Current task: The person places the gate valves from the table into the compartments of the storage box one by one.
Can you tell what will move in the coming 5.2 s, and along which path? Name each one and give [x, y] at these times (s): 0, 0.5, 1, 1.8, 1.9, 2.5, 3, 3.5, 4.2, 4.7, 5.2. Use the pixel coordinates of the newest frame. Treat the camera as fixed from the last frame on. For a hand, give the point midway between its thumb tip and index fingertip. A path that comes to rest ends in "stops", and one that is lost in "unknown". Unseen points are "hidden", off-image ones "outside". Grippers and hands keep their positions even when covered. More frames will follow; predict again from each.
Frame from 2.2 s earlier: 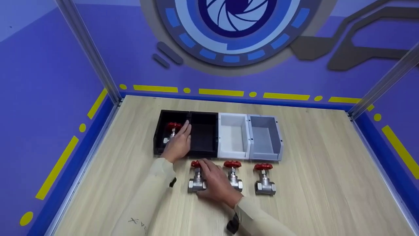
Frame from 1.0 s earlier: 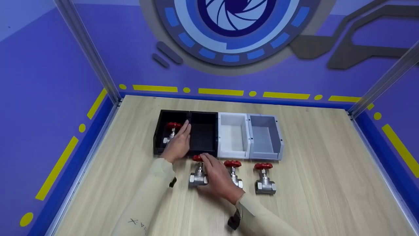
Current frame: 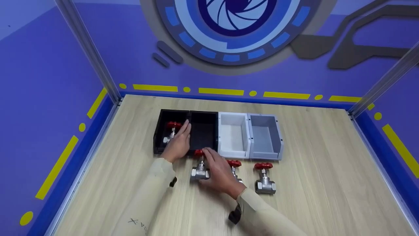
silver gate valve with red handwheel: [201, 167] [202, 164] [202, 161] [201, 157] [202, 155] [202, 152] [202, 149] [201, 146] [202, 141] [204, 139] [204, 137]
right hand: [204, 166] [205, 164] [205, 161] [204, 156] [204, 156] [204, 152] [204, 149] [205, 146] [205, 142] [206, 140] [207, 138]

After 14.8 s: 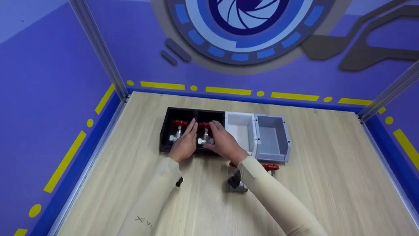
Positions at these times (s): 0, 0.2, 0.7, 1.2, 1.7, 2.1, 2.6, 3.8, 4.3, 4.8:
left hand: [200, 131] [200, 131] [200, 131] [199, 131] [200, 131] [200, 131] [200, 131] [211, 131] [217, 132] [221, 134]
right hand: [210, 136] [211, 136] [212, 137] [214, 138] [216, 139] [220, 140] [225, 142] [234, 149] [235, 151] [237, 156]

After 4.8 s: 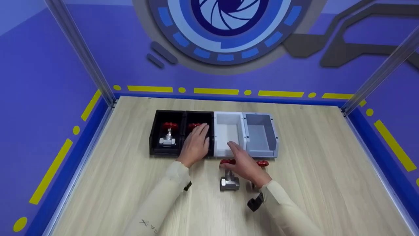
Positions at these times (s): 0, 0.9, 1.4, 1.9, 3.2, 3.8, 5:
left hand: [211, 134] [217, 138] stops
right hand: [227, 155] [226, 166] [226, 172] [227, 174] stops

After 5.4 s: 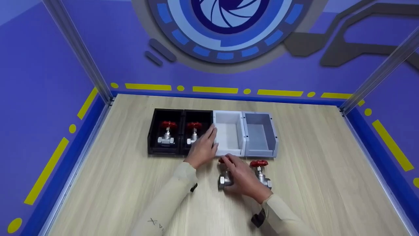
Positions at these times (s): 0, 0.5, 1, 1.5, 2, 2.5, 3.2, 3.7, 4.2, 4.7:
silver gate valve with red handwheel: [227, 174] [227, 172] [228, 170] [228, 167] [229, 165] [229, 163] [230, 159] [230, 155] [230, 154] [230, 152]
right hand: [225, 173] [225, 172] [225, 170] [225, 168] [227, 166] [227, 164] [229, 160] [229, 157] [229, 156] [229, 153]

